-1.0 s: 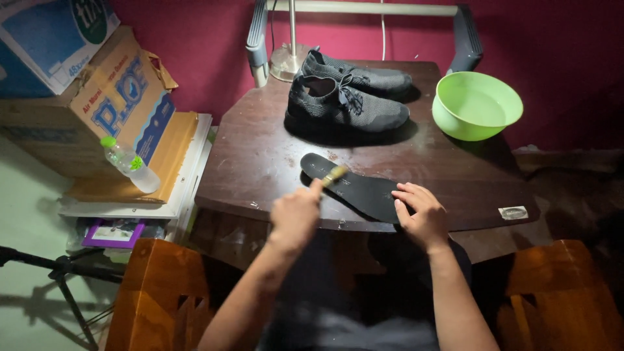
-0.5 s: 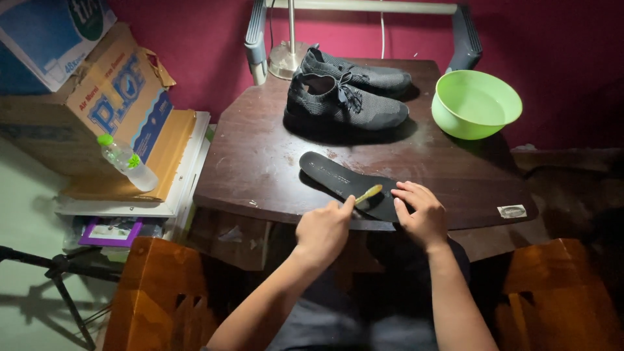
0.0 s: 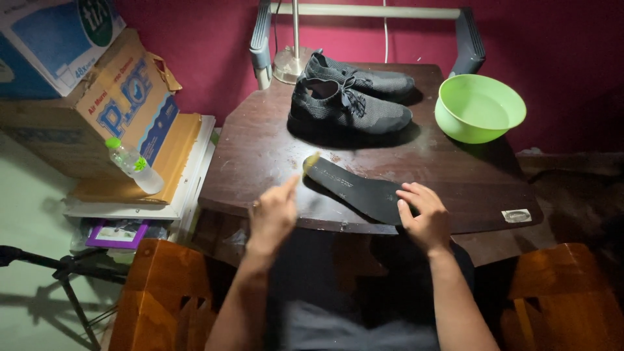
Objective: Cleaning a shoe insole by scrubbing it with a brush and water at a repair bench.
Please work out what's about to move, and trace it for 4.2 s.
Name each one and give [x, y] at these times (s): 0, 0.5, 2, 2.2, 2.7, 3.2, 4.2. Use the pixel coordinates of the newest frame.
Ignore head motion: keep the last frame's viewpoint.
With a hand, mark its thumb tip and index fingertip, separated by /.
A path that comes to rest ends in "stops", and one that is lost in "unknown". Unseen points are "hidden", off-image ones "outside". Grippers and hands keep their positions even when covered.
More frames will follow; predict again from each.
black shoe insole: [365, 193] [361, 196] [363, 206] [365, 204] stops
small yellowish scrub brush: [303, 171] [407, 186] [375, 201] [447, 185] [459, 189] [438, 200] [353, 226]
left hand: [290, 192]/[298, 180] [340, 193]/[346, 185] [338, 225]/[325, 192] [338, 224]/[325, 192] [342, 221]/[325, 192] [340, 225]/[327, 193] [338, 225]/[327, 192]
right hand: [400, 201]/[398, 193] [396, 193]/[383, 197] [396, 219]/[384, 209] [457, 204]/[455, 194] [476, 211]/[469, 200] [455, 220]/[448, 205] [378, 262]/[361, 234]

